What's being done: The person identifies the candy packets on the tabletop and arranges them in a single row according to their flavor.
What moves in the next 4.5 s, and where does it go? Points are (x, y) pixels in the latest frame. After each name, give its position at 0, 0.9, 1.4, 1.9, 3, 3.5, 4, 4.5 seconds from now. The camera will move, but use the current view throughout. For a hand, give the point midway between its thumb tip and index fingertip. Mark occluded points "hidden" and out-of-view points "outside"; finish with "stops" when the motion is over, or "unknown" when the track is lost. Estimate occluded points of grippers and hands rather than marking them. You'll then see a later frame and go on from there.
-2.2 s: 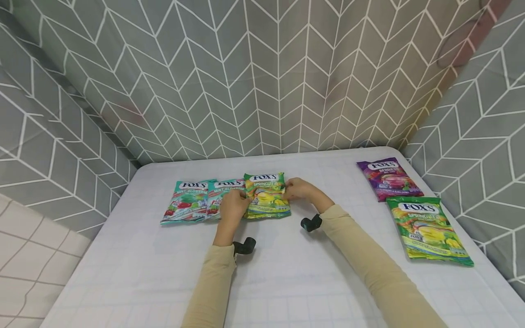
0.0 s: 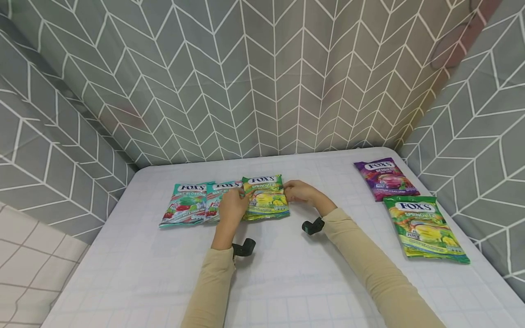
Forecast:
yellow-green Fox's Spring Tea candy packet: (424, 229) (424, 229) (424, 229) (424, 229) (406, 226) (378, 218) (339, 203) (305, 186)
left hand: (244, 196) (271, 197) (332, 210) (373, 230) (380, 224) (354, 213) (317, 199) (283, 182)
right hand: (283, 193) (295, 197) (367, 198) (451, 219) (430, 222) (402, 217) (364, 201) (328, 184)

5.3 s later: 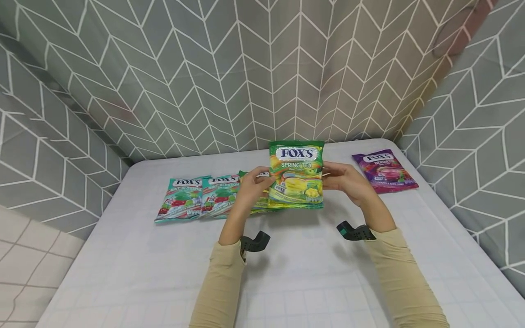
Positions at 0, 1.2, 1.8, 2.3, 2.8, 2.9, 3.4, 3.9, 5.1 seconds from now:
yellow-green Fox's Spring Tea candy packet: (296, 175) (300, 177) (303, 177) (301, 176) (301, 178) (301, 179) (299, 182) stops
left hand: (272, 173) (277, 178) (279, 176) (277, 178) (279, 184) (278, 186) (282, 189) (280, 193) (280, 196)
right hand: (319, 171) (323, 172) (324, 173) (323, 170) (323, 175) (322, 175) (313, 186) (310, 189) (309, 191)

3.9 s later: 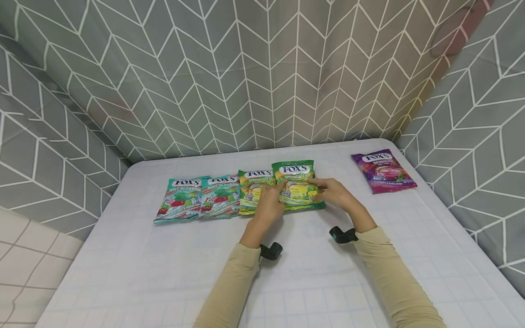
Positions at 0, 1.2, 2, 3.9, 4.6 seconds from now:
purple Fox's Berries candy packet: (383, 171) (383, 171) (383, 171) (365, 185) (356, 185)
left hand: (280, 193) (280, 196) (281, 195) (345, 192) (334, 185)
right hand: (309, 189) (308, 191) (308, 191) (384, 182) (372, 182)

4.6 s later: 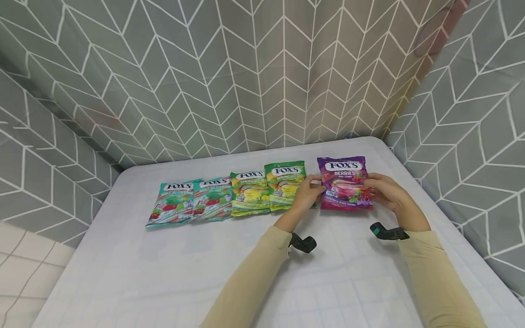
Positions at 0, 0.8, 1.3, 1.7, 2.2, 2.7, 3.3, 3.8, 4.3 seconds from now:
purple Fox's Berries candy packet: (345, 183) (295, 171) (284, 168) (280, 163) (278, 162) (281, 165) (297, 173) (318, 179) hidden
left hand: (324, 183) (273, 174) (263, 172) (258, 168) (256, 169) (259, 171) (277, 178) (300, 182) unknown
right hand: (361, 180) (312, 167) (303, 168) (299, 165) (295, 166) (301, 167) (316, 168) (336, 174) unknown

